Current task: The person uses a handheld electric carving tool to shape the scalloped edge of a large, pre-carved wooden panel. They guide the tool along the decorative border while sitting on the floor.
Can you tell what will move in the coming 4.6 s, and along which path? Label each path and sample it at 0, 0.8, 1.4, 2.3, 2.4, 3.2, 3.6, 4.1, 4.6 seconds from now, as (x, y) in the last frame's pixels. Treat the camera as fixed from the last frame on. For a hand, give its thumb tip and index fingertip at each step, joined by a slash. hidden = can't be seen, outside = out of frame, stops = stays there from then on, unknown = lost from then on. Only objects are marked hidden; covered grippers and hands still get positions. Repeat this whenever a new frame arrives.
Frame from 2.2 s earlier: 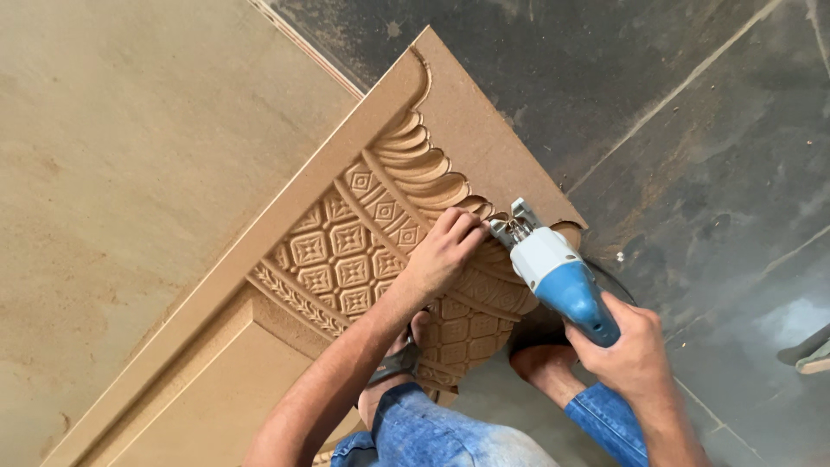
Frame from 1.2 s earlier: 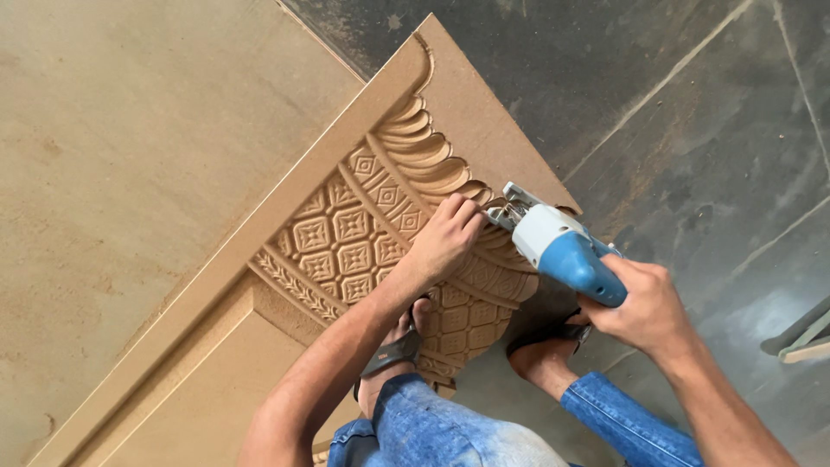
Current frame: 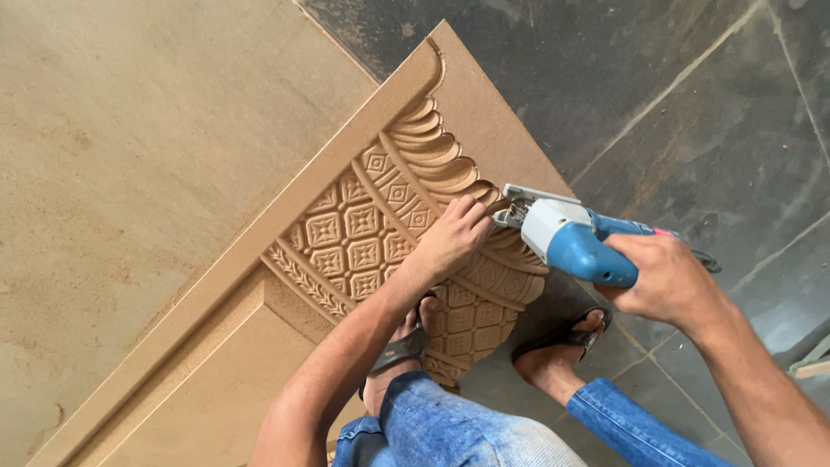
blue and grey electric jigsaw: (571, 240) (568, 241) (558, 246) (545, 251) (544, 251) (543, 247) stops
left hand: (480, 235)/(482, 225) (479, 230)/(483, 217) (475, 229)/(486, 202) (471, 227)/(486, 191) (470, 227)/(486, 192) (470, 225)/(487, 189) (470, 223)/(484, 191) (471, 218)/(481, 190) (458, 222)/(474, 195)
right hand: (602, 283)/(606, 268) (589, 307)/(601, 275) (574, 296)/(585, 288) (549, 297)/(565, 286) (549, 298)/(565, 291) (541, 292)/(556, 294) (539, 290)/(552, 294) (532, 292)/(548, 294) (543, 285)/(558, 287)

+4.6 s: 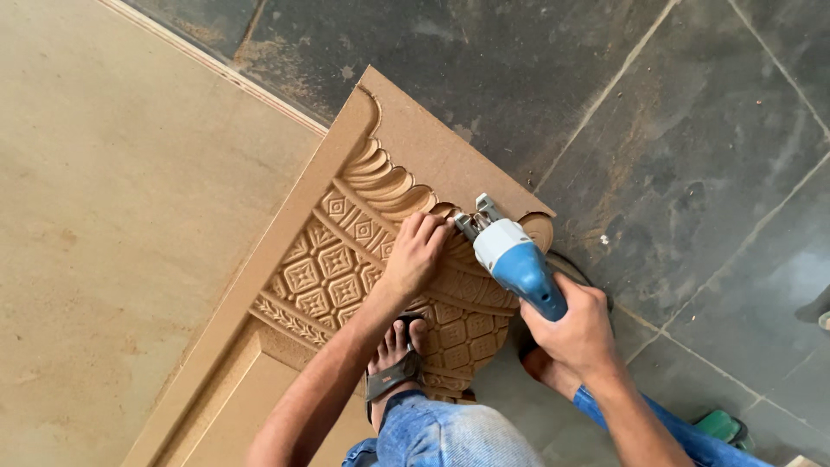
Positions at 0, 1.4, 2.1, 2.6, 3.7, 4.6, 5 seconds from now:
blue and grey electric jigsaw: (512, 258) (508, 256) (517, 250) (522, 246) (521, 245) (529, 214) (528, 210)
left hand: (440, 245)/(450, 217) (433, 246)/(438, 230) (446, 239)/(447, 224) (445, 239)/(450, 220) (447, 237)/(451, 218) (455, 227)/(452, 220) (456, 229)/(453, 221)
right hand: (525, 295)/(540, 294) (532, 299)/(544, 278) (540, 296)/(549, 276) (545, 294)/(553, 272) (546, 292)/(555, 275) (569, 250)/(569, 235) (569, 241)/(567, 225)

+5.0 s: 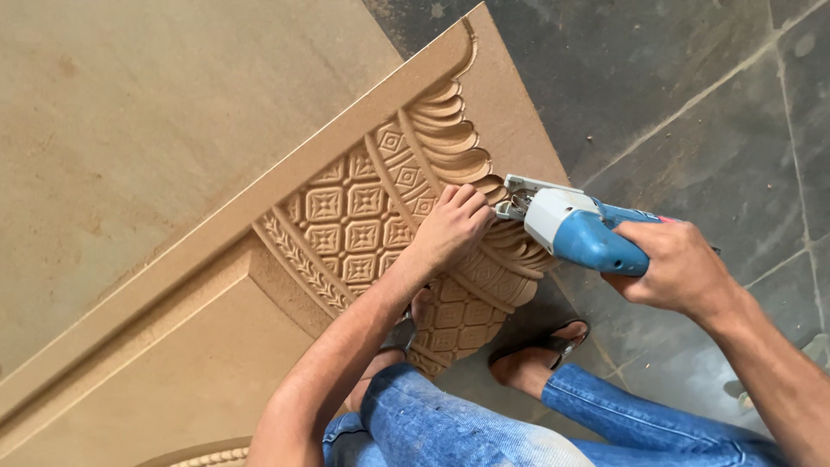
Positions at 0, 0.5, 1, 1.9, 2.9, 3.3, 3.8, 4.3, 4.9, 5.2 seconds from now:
blue and grey electric jigsaw: (580, 228) (578, 227) (574, 222) (573, 230) (582, 219) (582, 217) stops
left hand: (485, 224)/(486, 216) (490, 222)/(494, 171) (488, 219)/(501, 169) (486, 217)/(507, 169) (490, 210)/(501, 167) stops
right hand: (610, 271)/(616, 255) (606, 272)/(615, 251) (609, 265)/(615, 246) (606, 275)/(607, 237) (608, 248)/(617, 228) (608, 246)/(616, 224) stops

